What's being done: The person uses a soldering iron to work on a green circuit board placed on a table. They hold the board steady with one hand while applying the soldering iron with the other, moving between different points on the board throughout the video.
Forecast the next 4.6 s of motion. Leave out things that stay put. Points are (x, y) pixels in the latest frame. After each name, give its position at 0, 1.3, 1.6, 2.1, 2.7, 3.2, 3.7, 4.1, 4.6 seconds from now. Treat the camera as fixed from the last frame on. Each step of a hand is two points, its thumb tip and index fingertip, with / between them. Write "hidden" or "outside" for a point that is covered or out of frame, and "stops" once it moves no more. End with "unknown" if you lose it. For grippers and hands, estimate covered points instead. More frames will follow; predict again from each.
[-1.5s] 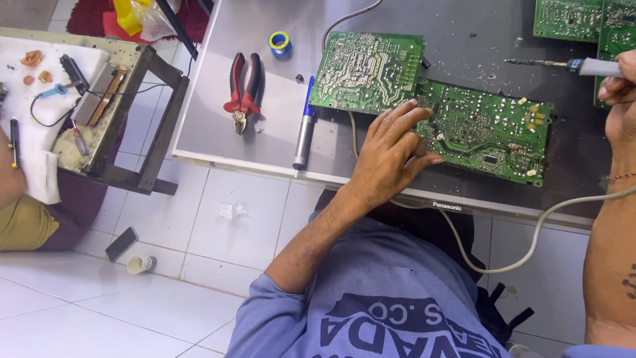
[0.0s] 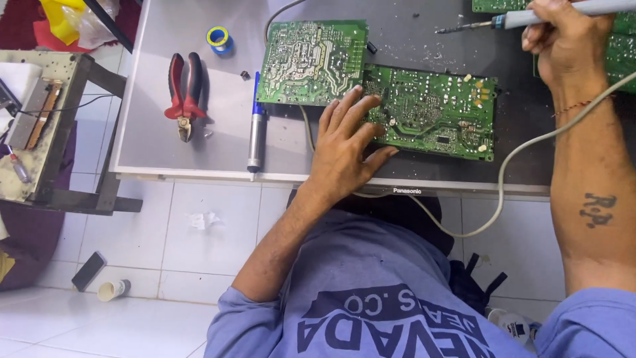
gray corded soldering iron: (523, 18) (520, 28) (519, 28) (519, 25) (544, 57) (528, 75) (514, 83) (511, 87) (509, 87)
right hand: (532, 5)/(535, 15) (510, 16)/(515, 23) (507, 14)/(510, 22) (512, 12)/(518, 22) (548, 41)/(552, 48) (541, 57)/(546, 59) (526, 67)/(525, 69) stops

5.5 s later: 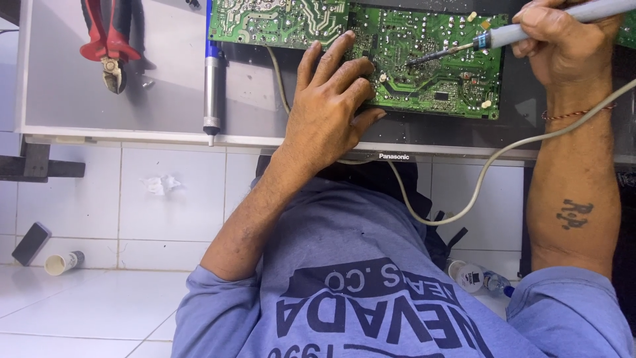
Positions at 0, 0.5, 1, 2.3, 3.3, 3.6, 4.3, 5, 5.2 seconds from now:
gray corded soldering iron: (513, 34) (514, 33) (515, 33) (516, 31) (520, 29) (520, 30) outside (503, 3) (498, 3)
right hand: (532, 13)/(530, 16) (531, 13)/(528, 16) (531, 14)/(529, 16) (529, 11)/(529, 16) (533, 9)/(539, 12) (536, 4)/(539, 11) outside outside outside

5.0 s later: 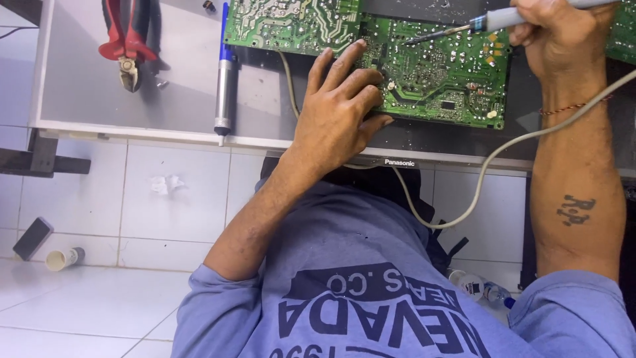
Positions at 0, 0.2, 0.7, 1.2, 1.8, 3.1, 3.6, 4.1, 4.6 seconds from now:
gray corded soldering iron: (509, 17) (504, 17) outside (549, 7) (536, 10) (515, 19) stops
right hand: (523, 4)/outside (517, 2)/outside outside outside outside (505, 3)/(506, 4) (502, 7)/(504, 9) (505, 3)/(504, 7) (505, 2)/(505, 6)

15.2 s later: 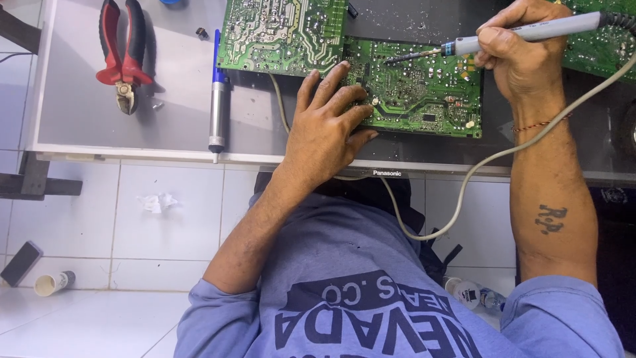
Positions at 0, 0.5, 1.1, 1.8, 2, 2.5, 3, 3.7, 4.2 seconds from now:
gray corded soldering iron: (485, 42) (485, 41) (535, 2) outside outside outside outside (481, 9) outside
left hand: (376, 133)/(370, 110) (376, 132)/(370, 111) (376, 117)/(369, 96) (375, 85)/(375, 72) (372, 96)/(377, 75) (375, 101)/(379, 72) (382, 100)/(379, 68) (378, 102)/(384, 76) (381, 74)/(380, 62)
right hand: (481, 32)/(482, 30) (482, 28)/(482, 29) outside outside outside outside outside (478, 3)/(474, 4) outside

